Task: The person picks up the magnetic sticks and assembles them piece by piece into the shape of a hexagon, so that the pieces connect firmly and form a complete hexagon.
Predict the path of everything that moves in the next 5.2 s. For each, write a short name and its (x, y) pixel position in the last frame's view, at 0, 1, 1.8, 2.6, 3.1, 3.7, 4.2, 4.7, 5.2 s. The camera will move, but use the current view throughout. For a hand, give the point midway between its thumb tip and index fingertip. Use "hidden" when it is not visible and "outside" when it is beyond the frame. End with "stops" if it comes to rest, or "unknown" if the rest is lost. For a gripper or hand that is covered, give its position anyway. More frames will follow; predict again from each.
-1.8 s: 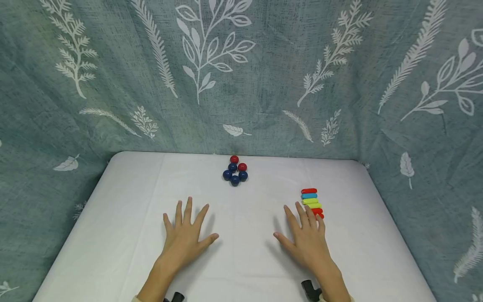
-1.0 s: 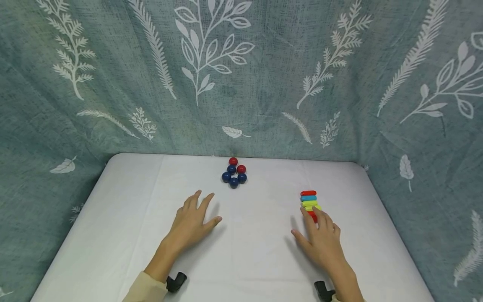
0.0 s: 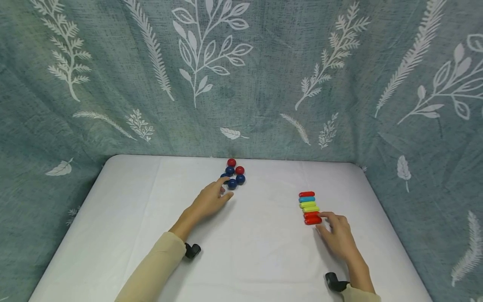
blue magnetic ball: (232, 184) (232, 183) (228, 189) (206, 202) (198, 206) stops
red magnetic stick: (313, 221) (313, 222) (305, 225) (269, 219) (253, 213) (233, 207) (221, 205) (214, 207) (211, 208)
left hand: (237, 184) (240, 182) (237, 187) (215, 201) (207, 204) (209, 204) stops
right hand: (321, 218) (321, 220) (312, 224) (277, 218) (261, 211) (242, 205) (230, 203) (225, 205) (221, 205)

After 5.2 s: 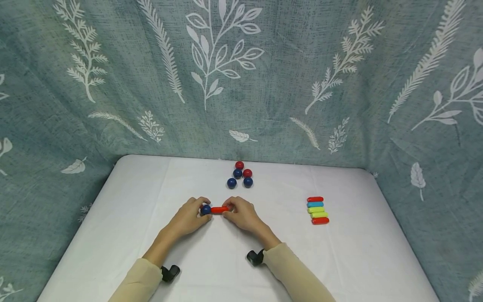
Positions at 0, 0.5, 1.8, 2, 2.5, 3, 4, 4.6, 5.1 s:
blue magnetic ball: (248, 182) (248, 182) (248, 182) (248, 182) (248, 182) (248, 181) (248, 188) (236, 206) (230, 211)
right hand: (229, 208) (225, 208) (257, 186) (258, 182) (255, 180) (254, 180) (253, 188) (242, 204) (236, 209)

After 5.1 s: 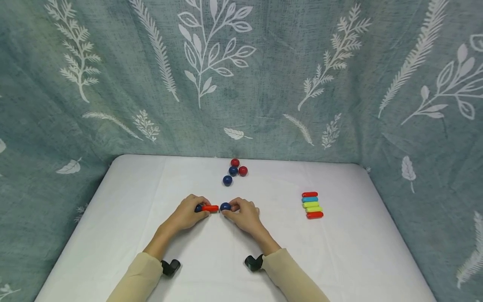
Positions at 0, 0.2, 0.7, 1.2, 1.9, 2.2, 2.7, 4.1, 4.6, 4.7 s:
left hand: (217, 207) (217, 208) (217, 208) (220, 207) (229, 205) (228, 206) (228, 207) (225, 210) stops
right hand: (232, 206) (231, 206) (230, 207) (230, 207) (230, 207) (230, 206) (235, 208) (289, 215) (308, 216) (311, 216)

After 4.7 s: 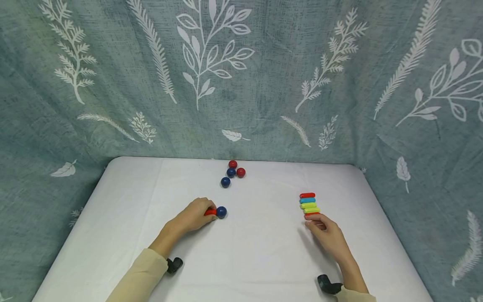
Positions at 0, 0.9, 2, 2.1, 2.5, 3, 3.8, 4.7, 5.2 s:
red magnetic stick: (312, 216) (313, 216) (310, 220) (306, 221) (288, 220) (266, 214) (245, 210) (235, 212) (232, 213)
right hand: (309, 216) (321, 213) (316, 219) (313, 219) (296, 218) (274, 213) (252, 208) (244, 209) (242, 210)

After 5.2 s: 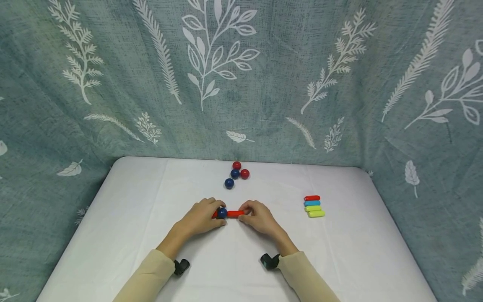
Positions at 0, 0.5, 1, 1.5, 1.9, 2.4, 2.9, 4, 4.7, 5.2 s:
red magnetic ball: (244, 174) (244, 174) (244, 174) (244, 174) (244, 174) (244, 174) (245, 173) (248, 180) (251, 206) (245, 215)
right hand: (245, 212) (240, 213) (239, 212) (247, 205) (255, 184) (252, 172) (251, 173) (254, 180) (256, 204) (250, 213)

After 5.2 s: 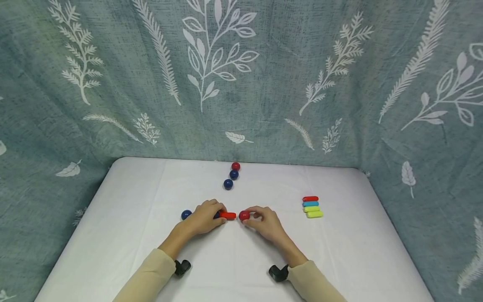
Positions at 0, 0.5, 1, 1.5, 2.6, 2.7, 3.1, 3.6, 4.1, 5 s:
red magnetic ball: (244, 216) (241, 216) (239, 215) (234, 215) stops
right hand: (249, 214) (247, 214) (245, 214) (239, 214) (253, 212) (259, 213) (276, 216) (302, 216) (320, 214) (320, 213)

